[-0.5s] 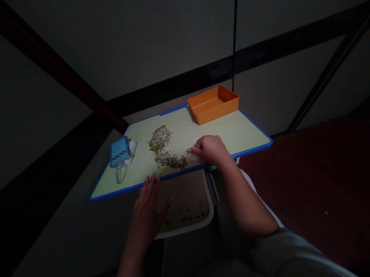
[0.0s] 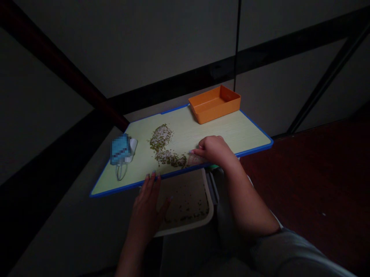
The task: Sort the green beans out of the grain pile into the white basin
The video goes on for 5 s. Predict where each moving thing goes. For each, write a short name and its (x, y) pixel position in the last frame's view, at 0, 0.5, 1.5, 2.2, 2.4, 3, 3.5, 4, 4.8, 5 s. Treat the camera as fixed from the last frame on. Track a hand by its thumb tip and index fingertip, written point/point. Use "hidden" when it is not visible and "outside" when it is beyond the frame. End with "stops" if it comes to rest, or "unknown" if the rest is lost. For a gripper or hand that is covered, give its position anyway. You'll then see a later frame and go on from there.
right hand: (192, 150)/(201, 155) (192, 150)/(200, 154) (190, 152)/(199, 156) (189, 152)/(199, 157) (190, 153)/(200, 158) (186, 154)/(197, 159) (187, 153)/(197, 156) (193, 149)/(202, 153) (196, 147)/(205, 153) (198, 145)/(208, 151)

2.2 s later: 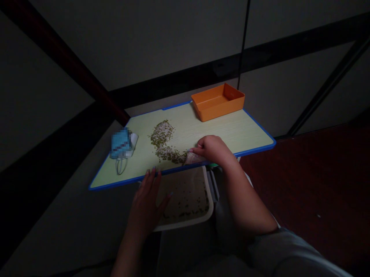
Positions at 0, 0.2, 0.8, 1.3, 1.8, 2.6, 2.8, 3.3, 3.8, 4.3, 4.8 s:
clear pink plastic scraper: (194, 157) (194, 157) (191, 159) (192, 157) (197, 155) (199, 153) (200, 151) (199, 152) stops
right hand: (190, 149)/(200, 155) (191, 150)/(201, 155) (187, 151)/(198, 156) (189, 150)/(198, 154) (194, 146)/(203, 150) (197, 144)/(206, 150) (200, 142)/(209, 148) (198, 144)/(207, 151) stops

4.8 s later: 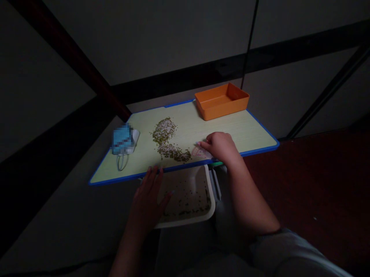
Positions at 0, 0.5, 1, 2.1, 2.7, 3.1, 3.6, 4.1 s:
clear pink plastic scraper: (200, 152) (199, 151) (199, 150) (197, 147) (203, 141) (214, 136) (204, 146) (190, 142)
right hand: (199, 142)/(208, 149) (198, 142)/(206, 149) (198, 140)/(207, 147) (196, 137)/(205, 141) (205, 131)/(212, 136) (216, 125)/(222, 135) (203, 138)/(211, 142) (189, 136)/(196, 137)

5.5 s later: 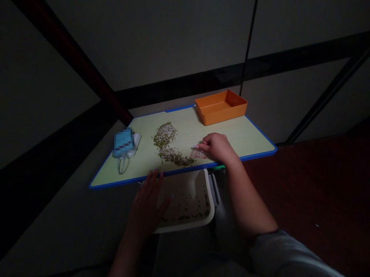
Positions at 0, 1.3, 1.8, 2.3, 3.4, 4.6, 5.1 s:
clear pink plastic scraper: (199, 154) (200, 160) (207, 144) (192, 149) (202, 157) (200, 158) (200, 159)
right hand: (197, 145)/(205, 151) (197, 152)/(208, 157) (206, 136)/(213, 142) (190, 142)/(198, 145) (199, 149)/(209, 154) (198, 150)/(209, 155) (197, 151)/(207, 155)

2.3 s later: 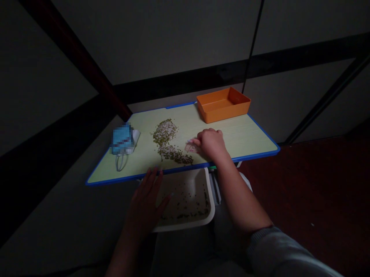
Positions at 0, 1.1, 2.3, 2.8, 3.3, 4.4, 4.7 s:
clear pink plastic scraper: (193, 147) (203, 155) (201, 157) (201, 157) (200, 157) (198, 158) (197, 158)
right hand: (191, 139)/(199, 143) (201, 147)/(211, 152) (199, 148)/(210, 153) (198, 149)/(209, 154) (197, 147)/(207, 153) (194, 149)/(205, 154) (194, 149)/(205, 154)

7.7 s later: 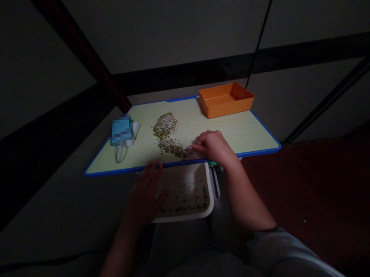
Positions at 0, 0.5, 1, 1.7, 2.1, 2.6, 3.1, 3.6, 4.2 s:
clear pink plastic scraper: (193, 153) (193, 153) (191, 152) (190, 153) (190, 153) (192, 152) (190, 153) (188, 150) (204, 144)
right hand: (191, 146)/(200, 150) (190, 146)/(199, 150) (188, 145)/(198, 150) (187, 147)/(196, 151) (187, 147)/(196, 151) (189, 145)/(199, 150) (186, 147)/(195, 151) (184, 143)/(193, 146) (201, 136)/(211, 143)

